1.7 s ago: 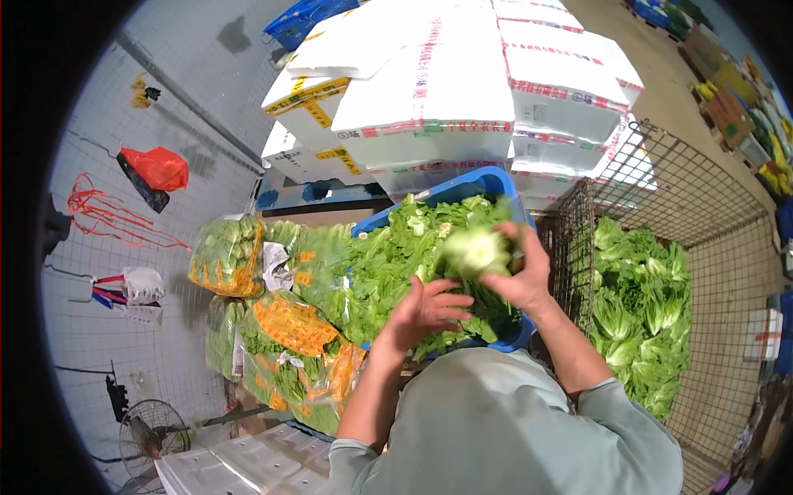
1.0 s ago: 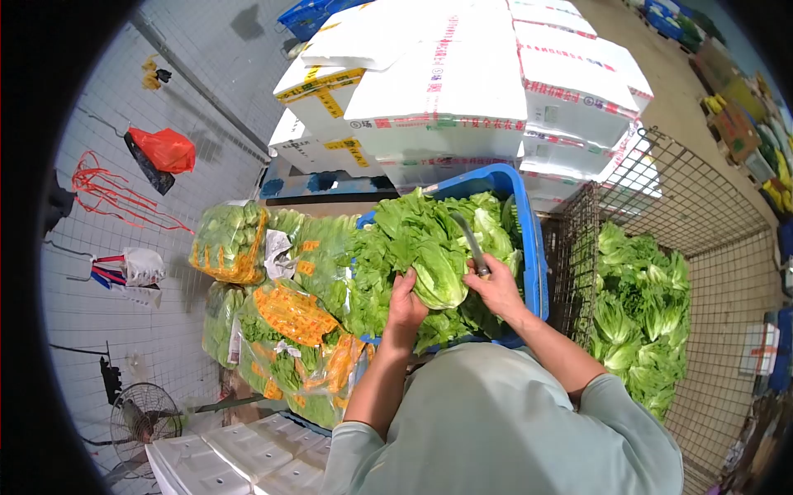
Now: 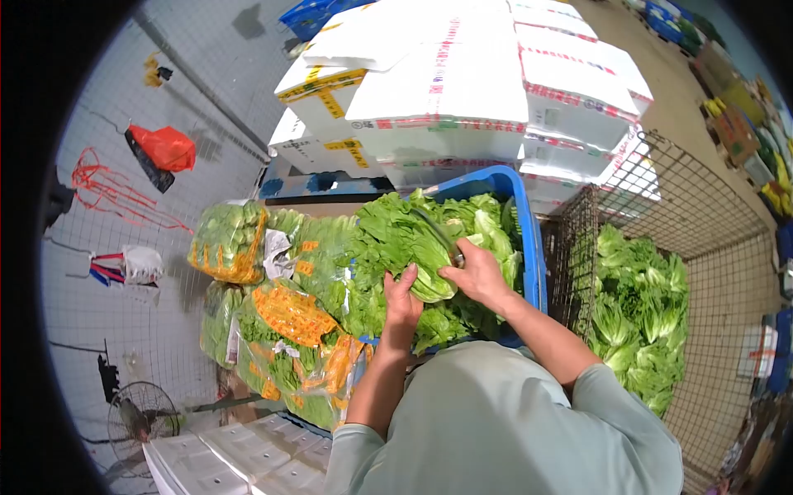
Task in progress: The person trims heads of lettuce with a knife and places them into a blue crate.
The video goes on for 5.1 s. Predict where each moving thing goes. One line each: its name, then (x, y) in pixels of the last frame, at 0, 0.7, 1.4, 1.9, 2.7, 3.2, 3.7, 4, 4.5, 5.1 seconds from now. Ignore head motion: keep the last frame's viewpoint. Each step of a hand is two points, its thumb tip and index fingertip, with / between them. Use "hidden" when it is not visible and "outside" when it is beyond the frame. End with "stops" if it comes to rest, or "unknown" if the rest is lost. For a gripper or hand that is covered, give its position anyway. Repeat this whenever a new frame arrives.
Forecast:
curved knife with wooden handle: (442, 239) (499, 225) (493, 228) (475, 228) (508, 219) (505, 219) (501, 218) (500, 217) (497, 216) (461, 240)
head of green lettuce: (415, 251) (379, 252) (445, 211) (420, 231) (377, 231) (427, 208) (420, 233) (418, 235) (380, 244) (402, 244)
left hand: (414, 265)/(402, 246) (378, 261)/(381, 249) (385, 261)/(401, 239) (413, 255)/(423, 231) (355, 241)/(379, 226) (389, 265)/(411, 227) (405, 259)/(428, 229) (401, 253)/(423, 231) (364, 263)/(389, 222) (410, 273)/(406, 239)
right hand: (446, 269)/(458, 257) (495, 255)/(505, 243) (485, 256)/(473, 231) (468, 259)/(476, 246) (505, 250)/(515, 235) (480, 253)/(486, 221) (466, 269)/(475, 252) (462, 263)/(470, 260) (485, 253)/(494, 240) (462, 266)/(470, 263)

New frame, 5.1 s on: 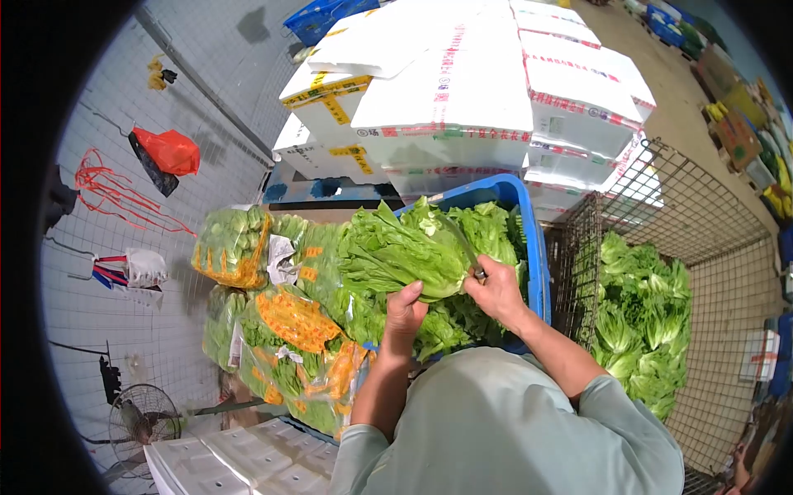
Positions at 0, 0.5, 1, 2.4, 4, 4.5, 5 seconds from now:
curved knife with wooden handle: (467, 251) (513, 259) hidden (452, 258) hidden hidden (425, 319)
head of green lettuce: (409, 255) (412, 253) (489, 264) hidden hidden hidden hidden
left hand: (417, 284)/(413, 249) (429, 294)/(421, 252) (481, 299)/(478, 282) (365, 349)/(367, 347) unknown
right hand: (468, 277)/(476, 274) (497, 284)/(496, 281) (522, 302)/(532, 280) (459, 288)/(456, 271) unknown

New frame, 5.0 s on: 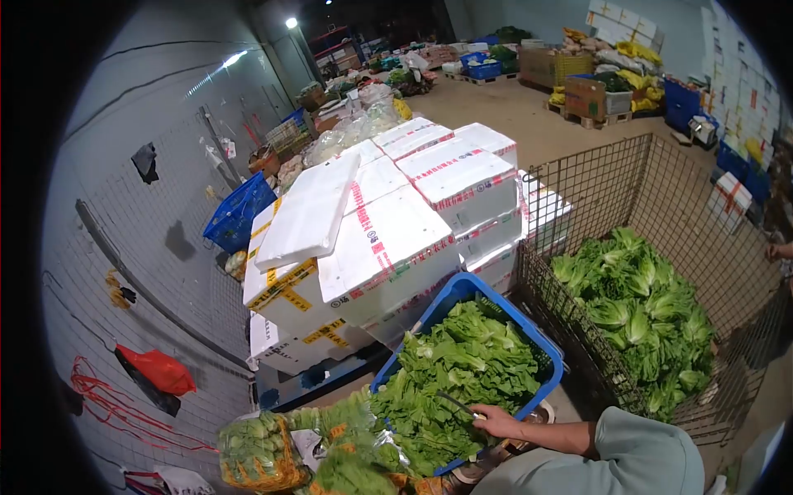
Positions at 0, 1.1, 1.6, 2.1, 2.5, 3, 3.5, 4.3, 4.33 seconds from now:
curved knife with wooden handle: (463, 407) hidden (597, 319) (546, 317) (487, 314) (458, 359) (453, 379) (470, 346) (468, 344)
head of green lettuce: (349, 471) (502, 363) (503, 378) (531, 359) (490, 365) (454, 398) (458, 410) (475, 396) (475, 395)
left hand: outside/(391, 490) (495, 398)/(487, 379) (492, 397)/(476, 375) (495, 367)/(482, 337) (460, 364)/(474, 354) (446, 403)/(433, 380) (452, 410)/(444, 388) (475, 395)/(460, 375) (472, 395)/(457, 377)
right hand: (473, 423)/(469, 408) (626, 387)/(633, 388) (592, 342)/(596, 338) (538, 343)/(526, 347) (499, 343)/(494, 331) (488, 369)/(474, 360) (482, 377)/(476, 370) (486, 368)/(484, 358) (487, 366)/(485, 356)

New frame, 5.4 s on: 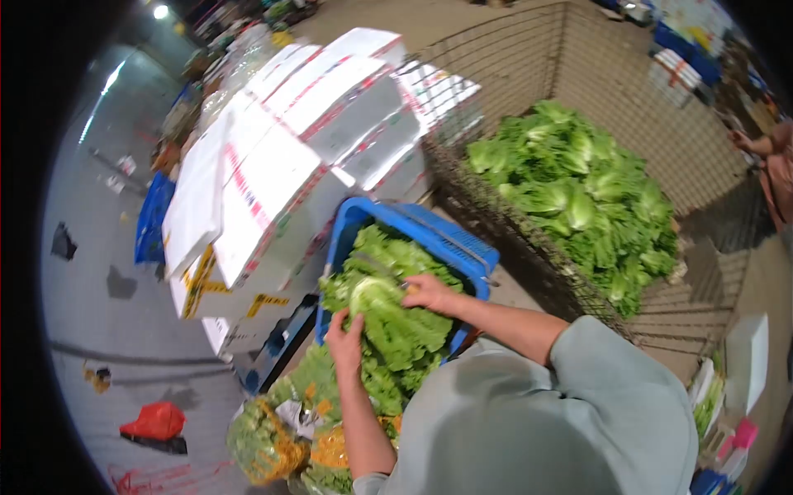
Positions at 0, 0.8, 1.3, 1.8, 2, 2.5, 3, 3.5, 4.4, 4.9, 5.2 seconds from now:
curved knife with wooden handle: (385, 272) (397, 273) (411, 261) (368, 298) (359, 279) (346, 259) (324, 324) (345, 258) (339, 266) (356, 284) (358, 272)
head of green lettuce: (396, 322) (412, 321) (435, 313) (388, 338) (379, 346) (359, 363) (369, 356) (345, 373) (355, 376) (374, 342) (375, 318)
left hand: (360, 316)/(353, 310) (375, 317)/(369, 314) (346, 323)/(324, 308) (347, 335)/(368, 318) (334, 348)/(353, 325) (317, 367)/(333, 339) (336, 357)/(347, 336) (319, 374)/(328, 349) (338, 350)/(346, 326) (325, 342)/(346, 320) (315, 354)/(334, 325)
right hand: (402, 303)/(400, 294) (419, 301)/(414, 293) (437, 291)/(425, 286) (394, 322)/(391, 313) (377, 309)/(381, 301) (370, 289)/(373, 279) (351, 335)/(351, 325) (366, 286)/(369, 282) (357, 297)/(359, 289) (371, 308)/(376, 308) (376, 289)/(369, 295)

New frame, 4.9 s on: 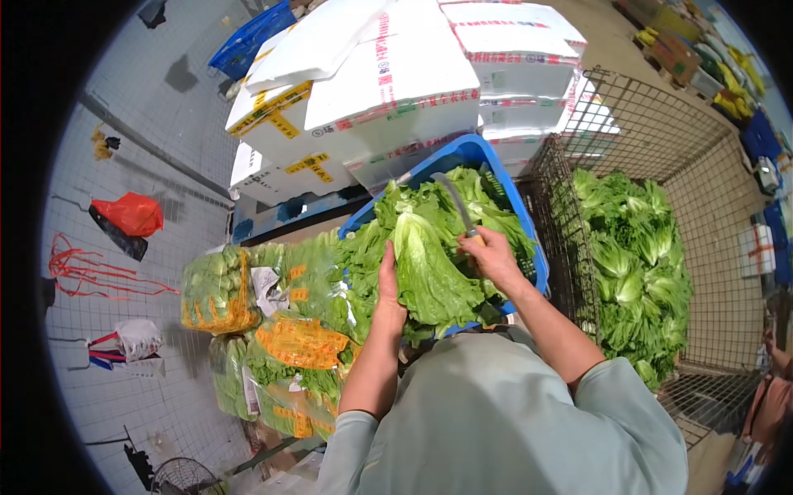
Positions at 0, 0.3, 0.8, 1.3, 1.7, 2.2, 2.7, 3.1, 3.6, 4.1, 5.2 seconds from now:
curved knife with wooden handle: (462, 210) (473, 202) (483, 201) (474, 204) (485, 177) (435, 225) (489, 206) (416, 268) (434, 242) (477, 190) (445, 216)
head of green lettuce: (431, 272) (458, 252) (448, 267) (444, 278) (414, 288) (433, 279) (413, 294) (419, 313) (427, 311) (421, 293) (427, 287)
left hand: (385, 240)/(418, 234) (379, 246)/(413, 231) (399, 251)/(433, 241) (423, 274)/(429, 253) (383, 279)/(400, 265) (424, 273)/(408, 253) (399, 298)/(404, 270) (412, 310)/(426, 284) (406, 316)/(426, 278) (412, 317)/(413, 263) (401, 254)/(435, 252)
right hand: (461, 240)/(462, 244) (481, 228)/(466, 229) (480, 239)/(477, 234) (484, 247)/(484, 233) (498, 209)/(504, 202) (450, 255)/(454, 239) (483, 218)/(490, 204) (448, 285)/(447, 271) (456, 271)/(455, 269) (486, 217)/(493, 209) (446, 252)/(454, 251)

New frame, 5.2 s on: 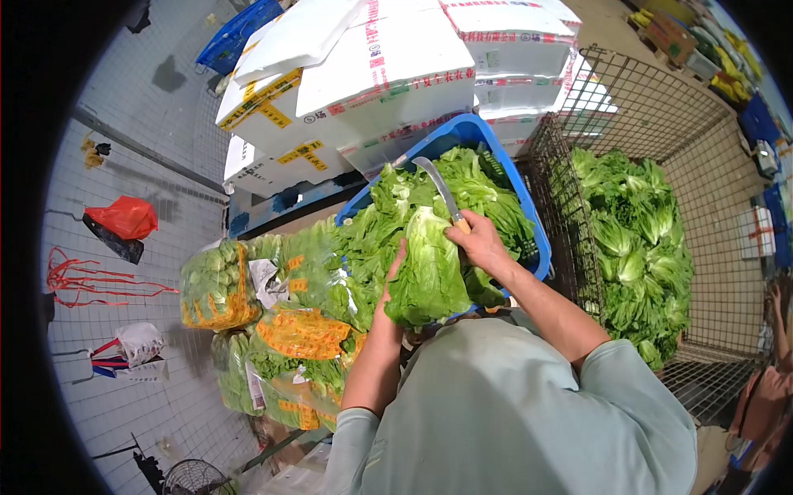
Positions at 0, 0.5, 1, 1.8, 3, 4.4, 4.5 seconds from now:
curved knife with wooden handle: (445, 196) (427, 214) (431, 218) (424, 228) (413, 222) (503, 186) (545, 189)
head of green lettuce: (429, 270) (417, 264) (416, 262) (420, 274) (423, 280) (499, 250) (526, 244)
left hand: (400, 237)/(435, 234) (383, 239)/(411, 225) (394, 244)/(404, 230) (392, 247)/(395, 237) (402, 250)/(404, 246) (428, 257)/(438, 256) (429, 261)/(437, 262)
right hand: (447, 232)/(455, 232) (437, 243)/(447, 237) (447, 238)/(457, 233) (435, 260)/(438, 257) (438, 237)/(447, 230) (524, 218)/(494, 216) (561, 218)/(539, 210)

